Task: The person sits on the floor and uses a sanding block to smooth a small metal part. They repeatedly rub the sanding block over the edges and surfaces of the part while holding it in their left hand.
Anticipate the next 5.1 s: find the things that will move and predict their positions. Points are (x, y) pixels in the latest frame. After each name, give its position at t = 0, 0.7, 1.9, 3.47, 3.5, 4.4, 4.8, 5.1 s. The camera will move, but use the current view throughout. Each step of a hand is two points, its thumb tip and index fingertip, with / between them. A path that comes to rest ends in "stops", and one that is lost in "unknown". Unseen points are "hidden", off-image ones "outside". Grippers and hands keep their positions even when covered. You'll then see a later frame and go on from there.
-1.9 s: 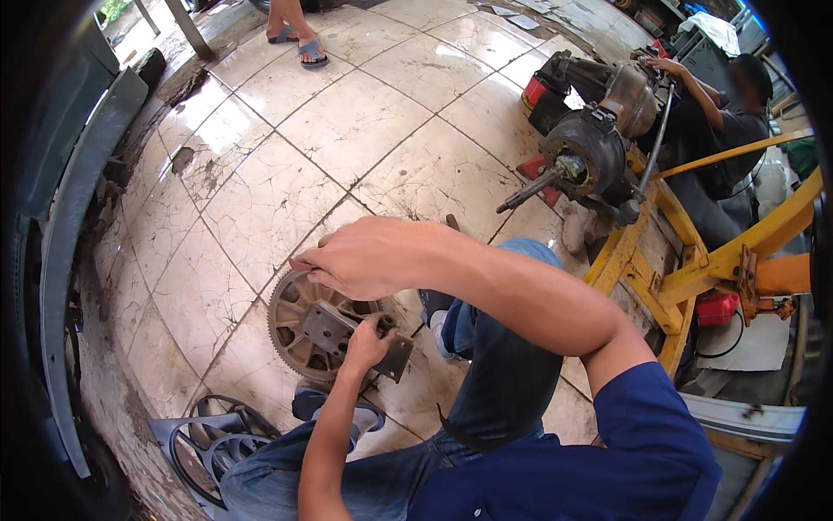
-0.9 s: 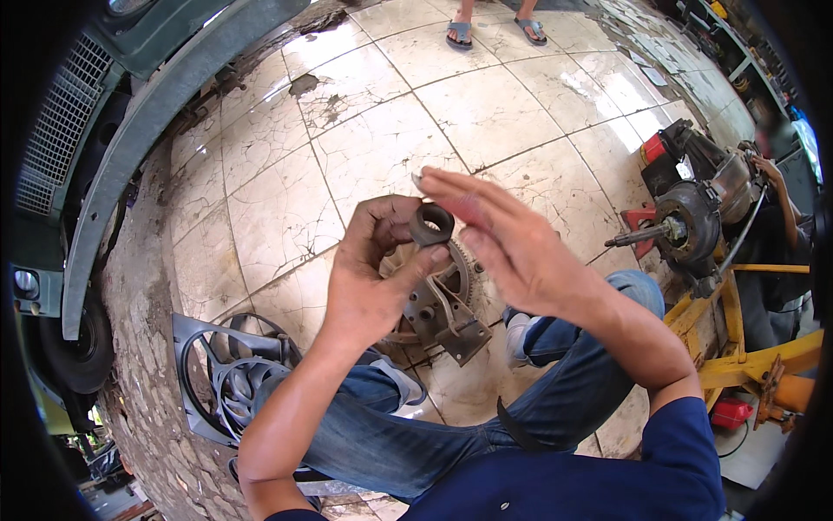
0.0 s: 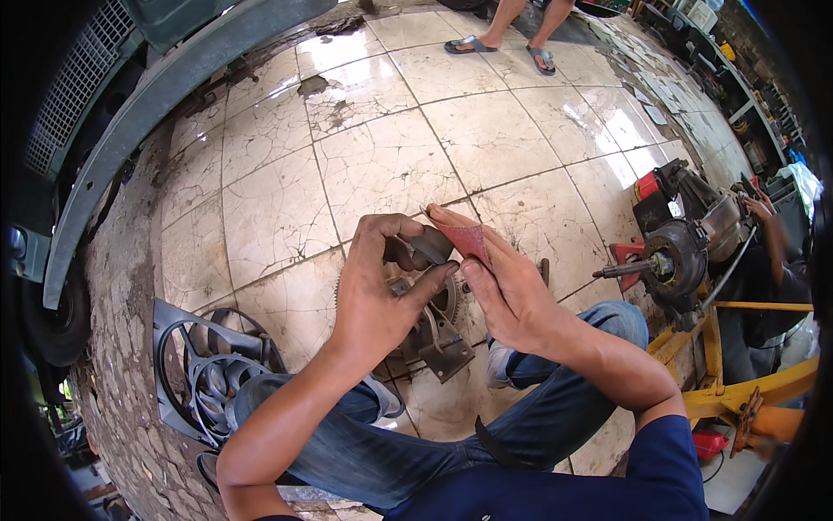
small dark metal bushing: (431, 246) (426, 246) (399, 309) (420, 315) (418, 314) (417, 315) (417, 316) (425, 311)
red sandpaper piece: (466, 241) (458, 240) hidden hidden hidden (407, 296) (450, 262) (446, 283)
left hand: (443, 271)/(413, 231) (437, 262)/(414, 227) (398, 301)/(392, 294) (407, 316)/(404, 294) (407, 318)/(405, 296) (396, 315)/(395, 294) (402, 324)/(406, 297) (419, 333)/(415, 290)
right hand: (462, 266)/(440, 218) (458, 263)/(441, 211) (417, 320)/(397, 281) unknown

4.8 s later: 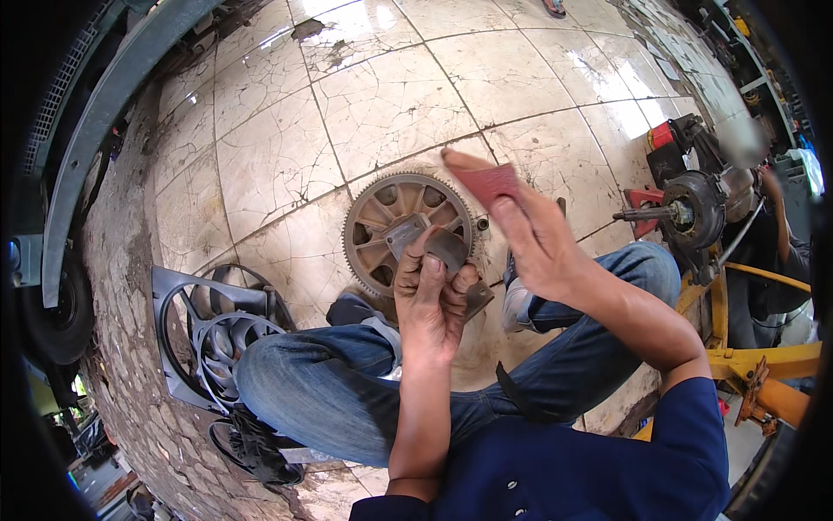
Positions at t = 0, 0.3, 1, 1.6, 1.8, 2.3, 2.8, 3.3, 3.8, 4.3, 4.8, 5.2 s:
red sandpaper piece: (489, 184) (488, 207) hidden hidden hidden hidden hidden hidden hidden (439, 231) stops
left hand: (430, 259)/(432, 229) (451, 269)/(442, 221) (407, 250)/(397, 221) (414, 242)/(402, 220) (421, 244)/(406, 220) (422, 243)/(410, 220) (419, 245)/(406, 220) (417, 245)/(402, 215) (417, 244)/(404, 216) (450, 257)/(431, 236) (467, 255)/(443, 238) (457, 258)/(439, 241)
right hand: (492, 203)/(454, 167) (488, 227)/(452, 184) (441, 268)/(411, 215) (436, 258)/(408, 218) (436, 250)/(407, 214) (435, 250)/(412, 212) (436, 258)/(417, 220) (431, 263)/(410, 218) (434, 265)/(411, 221) (456, 260)/(434, 217) (464, 253)/(441, 215) (455, 259)/(435, 218)

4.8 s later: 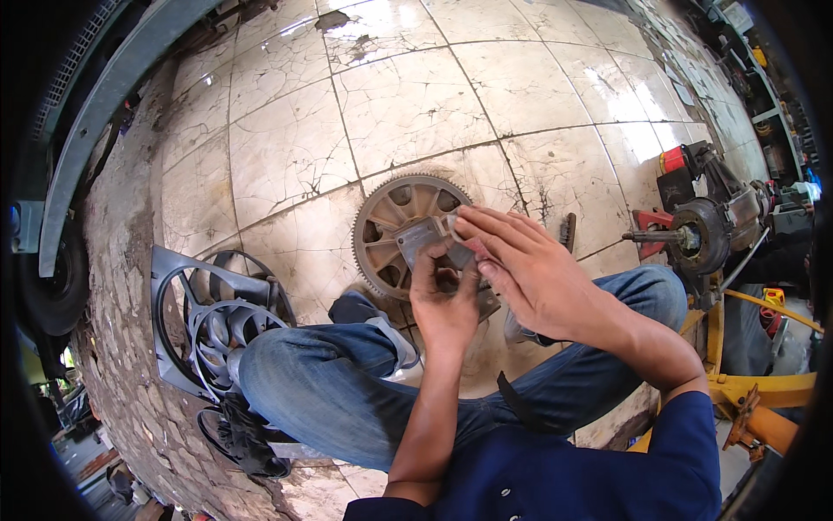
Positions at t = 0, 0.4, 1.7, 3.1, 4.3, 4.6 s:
small dark metal bushing: (459, 254) (456, 257) (465, 259) hidden (432, 246) (431, 247)
red sandpaper piece: (469, 240) (463, 235) (464, 227) (445, 233) stops
left hand: (484, 264)/(462, 245) (473, 266)/(458, 248) (487, 262)/(470, 246) (455, 253)/(443, 234) stops
right hand: (487, 263)/(466, 222) (477, 268)/(460, 225) (480, 256)/(463, 219) (464, 266)/(451, 227) (464, 258)/(446, 218) (465, 261)/(447, 218)

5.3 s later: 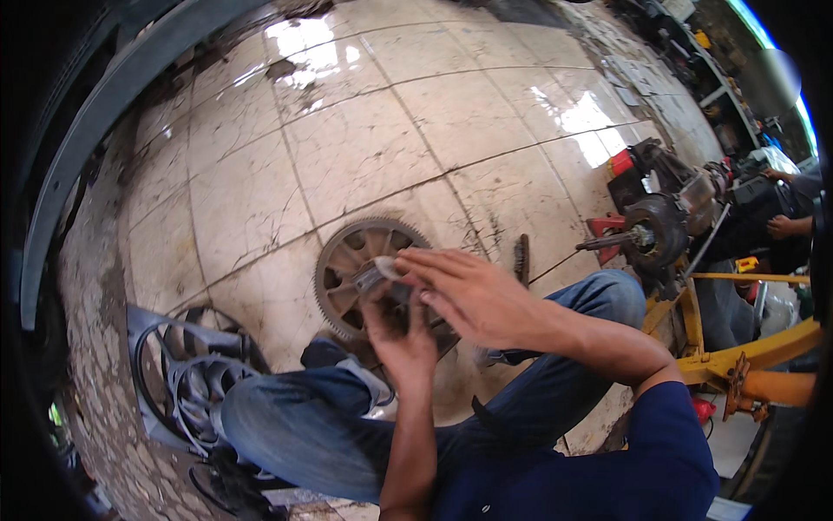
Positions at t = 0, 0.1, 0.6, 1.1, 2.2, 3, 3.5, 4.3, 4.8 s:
red sandpaper piece: (396, 272) (399, 272) (441, 240) (425, 285) (383, 273) (392, 272) (398, 271) (389, 282) (387, 280)
left hand: (418, 293)/(393, 282) (425, 297)/(402, 285) (407, 298)/(381, 273) (381, 301)/(388, 272) (388, 292)/(381, 266) (406, 290)/(403, 275) (411, 293)/(396, 275) (413, 294)/(394, 276) (410, 292)/(395, 283)
right hand: (425, 299)/(404, 264) (425, 293)/(404, 262) (455, 261)/(429, 234) (436, 306)/(404, 266) (404, 305)/(380, 269) (414, 293)/(388, 269) (419, 291)/(397, 265) (414, 303)/(391, 276) (413, 301)/(392, 273)

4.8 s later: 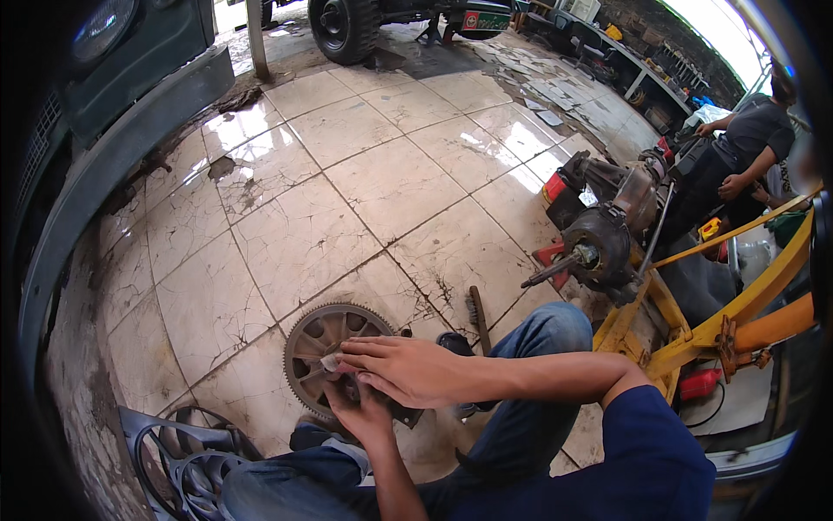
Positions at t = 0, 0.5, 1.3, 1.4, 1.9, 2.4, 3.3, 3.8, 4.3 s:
red sandpaper piece: (338, 363) (340, 360) (345, 354) (339, 359) (345, 357) (345, 354) (346, 363) (352, 354) (354, 346)
left hand: (365, 368)/(351, 363) (363, 369)/(347, 363) (376, 368)/(354, 361) (365, 368)/(343, 361) (365, 367)/(345, 359) (364, 368)/(345, 361) (370, 370)/(348, 363) (375, 366)/(353, 356) (384, 366)/(368, 357)

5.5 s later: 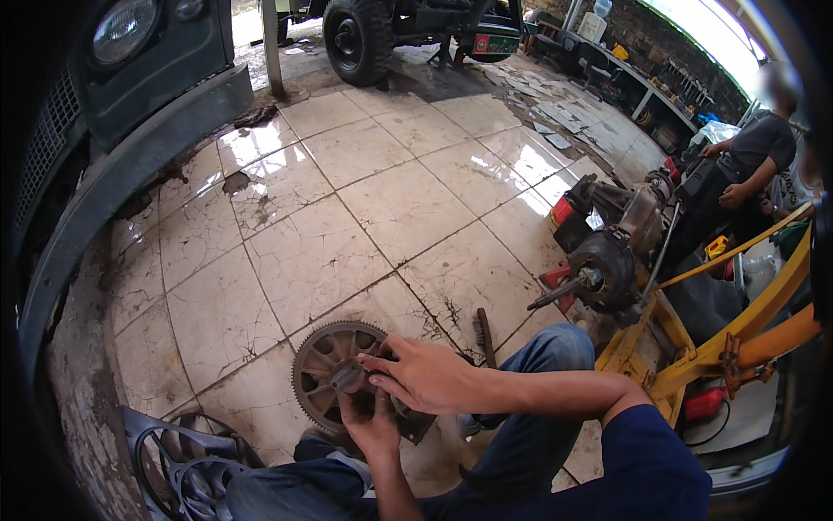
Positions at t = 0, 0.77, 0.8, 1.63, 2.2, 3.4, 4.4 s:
small dark metal bushing: (366, 387) (388, 387) (388, 389) (388, 388) (374, 393) (372, 397) (363, 397)
red sandpaper piece: (368, 363) (384, 348) (386, 345) (403, 372) (371, 377) (363, 377) (355, 378)
left hand: (390, 385)/(370, 375) (405, 395)/(379, 381) (406, 397)/(377, 382) (404, 394)/(378, 373) (393, 386)/(382, 377) (384, 384)/(371, 377) (376, 383)/(361, 372)
right hand: (377, 383)/(364, 358) (385, 361)/(377, 350) (388, 358)/(379, 348) (404, 394)/(362, 373) (381, 390)/(363, 367) (376, 389)/(359, 370) (373, 392)/(355, 369)

